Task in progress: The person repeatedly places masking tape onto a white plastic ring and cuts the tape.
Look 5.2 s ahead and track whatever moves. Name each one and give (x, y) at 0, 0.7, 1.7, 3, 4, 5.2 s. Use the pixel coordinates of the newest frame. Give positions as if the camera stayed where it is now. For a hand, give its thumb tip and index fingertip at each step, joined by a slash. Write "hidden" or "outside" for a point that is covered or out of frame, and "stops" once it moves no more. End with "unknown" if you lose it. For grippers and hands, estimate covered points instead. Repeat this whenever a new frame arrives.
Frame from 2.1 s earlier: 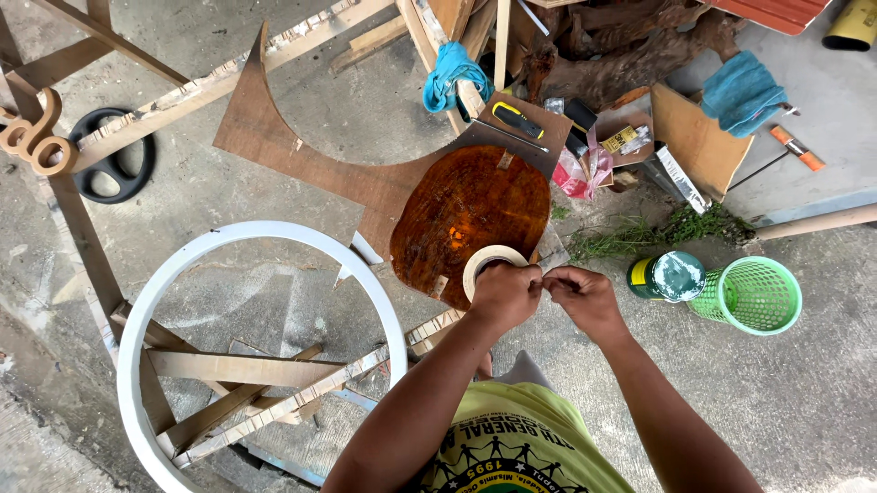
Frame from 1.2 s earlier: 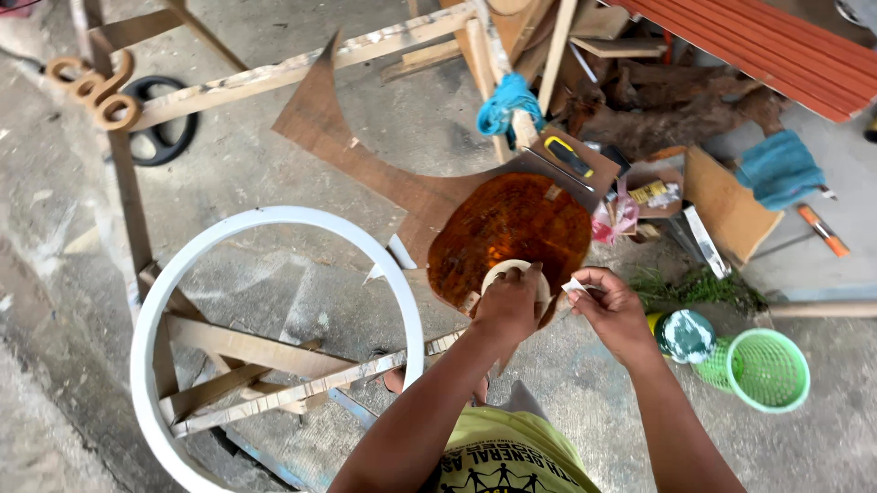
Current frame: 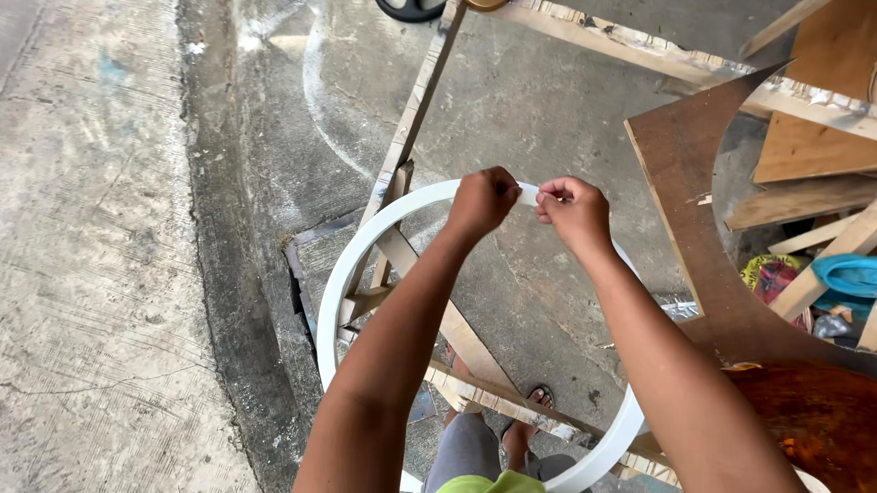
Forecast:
right hand: (542, 197)/(542, 192) (537, 195)/(537, 186) (539, 196)/(539, 188) (531, 201)/(538, 191) (515, 196)/(533, 194) (541, 199)/(542, 190)

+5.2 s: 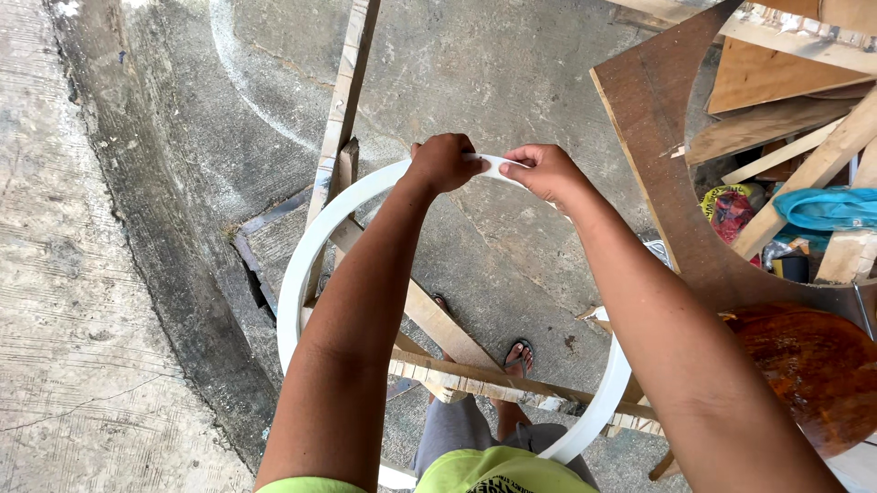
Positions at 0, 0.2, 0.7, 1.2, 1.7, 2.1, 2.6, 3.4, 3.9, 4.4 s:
roll of masking tape: hidden (785, 442) (785, 442) (785, 442) (815, 473) (803, 462) (809, 463) (794, 462) (786, 457) (768, 446)
strip of masking tape: (493, 167) (487, 164) (492, 168) (511, 171) hidden hidden hidden hidden hidden hidden
left hand: (483, 164)/(473, 158) (480, 170)/(473, 159) (469, 148)/(471, 154) (481, 151)/(484, 139) outside/(776, 487) (763, 491)/(784, 477) outside/(805, 484) outside outside outside
right hand: (505, 172)/(505, 160) (496, 176)/(501, 164) (517, 170)/(512, 162) (612, 239)/(617, 222) (844, 491)/(843, 472) outside/(856, 486) outside outside outside outside

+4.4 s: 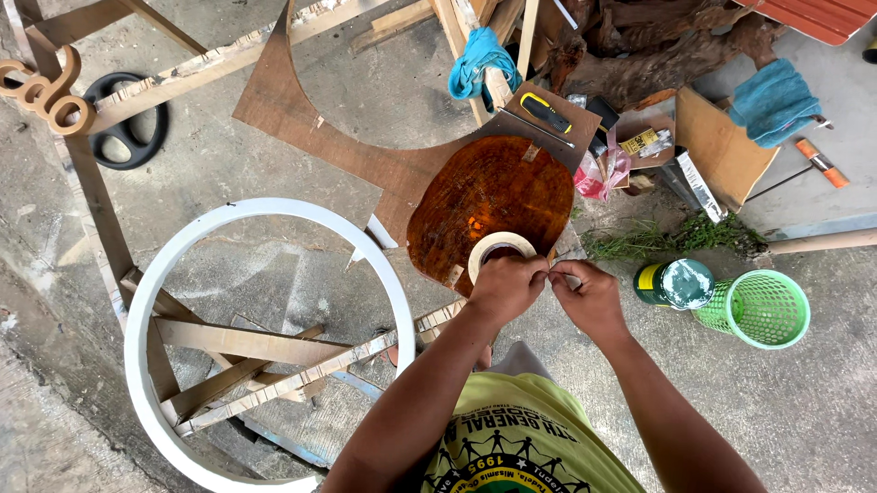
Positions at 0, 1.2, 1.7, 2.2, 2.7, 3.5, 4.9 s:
strip of masking tape: (551, 271) (499, 257) (284, 254) (214, 217) (225, 217) (231, 217) (233, 214)
left hand: (540, 274)/(544, 272) (482, 259)/(478, 250) (274, 258)/(274, 252) (197, 218)/(200, 216) (211, 219)/(214, 220) (219, 219)/(219, 220) (223, 221)/(224, 214)
right hand: (556, 278)/(551, 275) (499, 263)/(492, 225) (288, 259)/(285, 232) (225, 213)/(223, 210) (233, 212)/(238, 204) (239, 213)/(241, 203) (234, 219)/(246, 205)

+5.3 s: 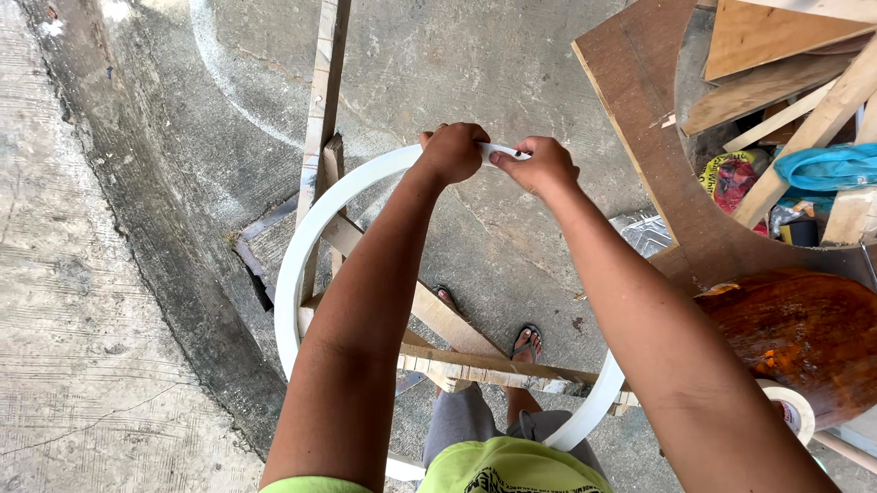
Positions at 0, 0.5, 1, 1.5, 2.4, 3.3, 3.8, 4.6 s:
roll of masking tape: (774, 418) (774, 418) (774, 418) (774, 418) (780, 419) (757, 411) (705, 379) (708, 383)
strip of masking tape: hidden hidden hidden hidden hidden (861, 482) (836, 464) (817, 449)
left hand: (479, 148)/(488, 145) (494, 145)/(490, 146) (495, 157)/(489, 144) (497, 161)/(488, 144) (600, 274)/(616, 273) outside/(820, 480) (782, 461)/(761, 418) (795, 451)/(793, 433)
right hand: (498, 157)/(512, 152) (513, 162)/(517, 151) (513, 169)/(514, 148) (517, 162)/(519, 150) (800, 410)/(794, 395) (859, 483)/(874, 478) (824, 463)/(847, 451) (819, 453)/(826, 448)

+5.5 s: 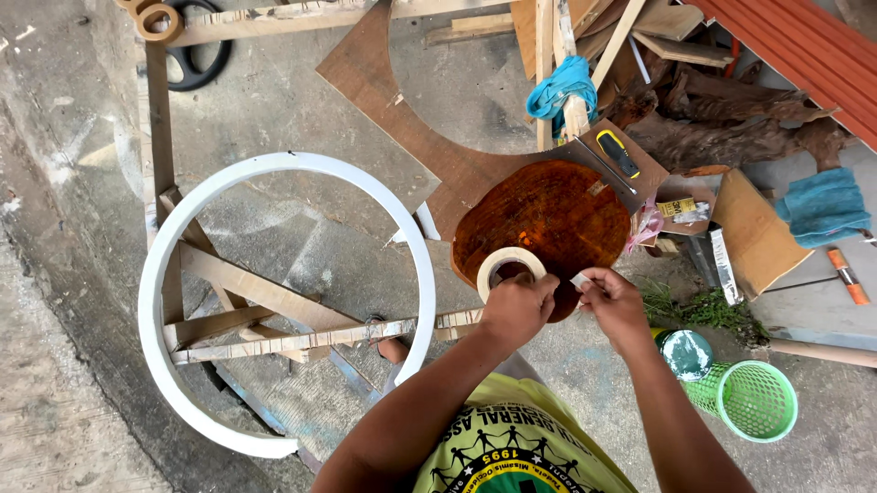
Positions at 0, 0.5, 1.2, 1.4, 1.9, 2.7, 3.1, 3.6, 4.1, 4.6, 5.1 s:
strip of masking tape: (580, 281) (539, 274) (328, 195) (298, 162) stops
left hand: (549, 296)/(546, 295) (523, 292)/(517, 264) (312, 197)/(316, 193) (288, 166)/(282, 157) (282, 159)/(286, 161) (290, 163)/(289, 166) (294, 165)/(292, 166) (294, 164)/(292, 165) (295, 158)/(294, 162) stops
right hand: (585, 285)/(582, 276) (547, 278)/(550, 248) (333, 198)/(337, 192) (309, 165)/(308, 162) (318, 160)/(314, 158) (311, 161)/(310, 160) (316, 160)/(314, 160) (317, 160)/(317, 161) (314, 160)/(317, 161) (315, 162)/(318, 162) (304, 160)/(318, 155)

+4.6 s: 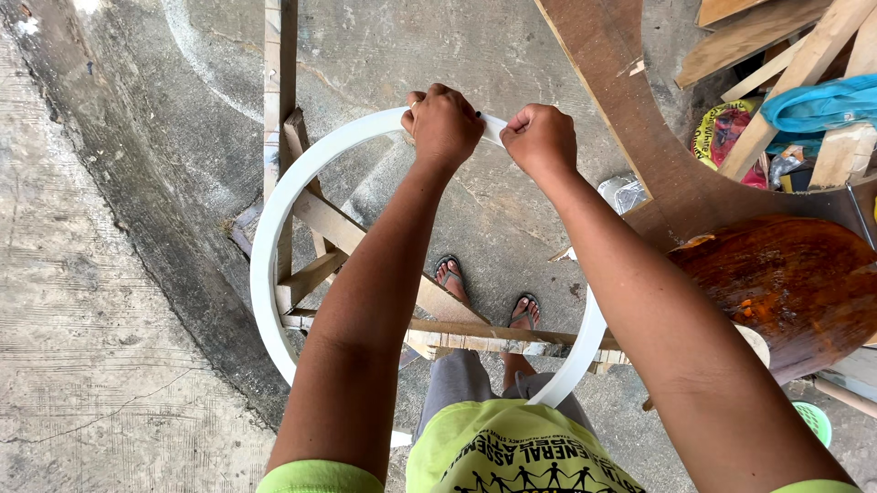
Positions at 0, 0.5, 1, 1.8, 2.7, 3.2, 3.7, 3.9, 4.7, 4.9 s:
left hand: (476, 117)/(471, 121) (474, 124)/(469, 112) (464, 122)/(469, 112) (478, 119)/(472, 116) (481, 133)/(472, 117) (462, 129)/(472, 112) (462, 149)/(465, 140) (485, 148)/(490, 151) (542, 206)/(537, 215) (620, 300)/(617, 308)
right hand: (504, 132)/(509, 133) (497, 129)/(509, 121) (477, 130)/(491, 120) (501, 123)/(500, 117) (498, 141)/(501, 122) (491, 141)/(498, 124) (510, 130)/(507, 121) (503, 134)/(504, 122) (573, 166)/(570, 145) (642, 265)/(642, 249)

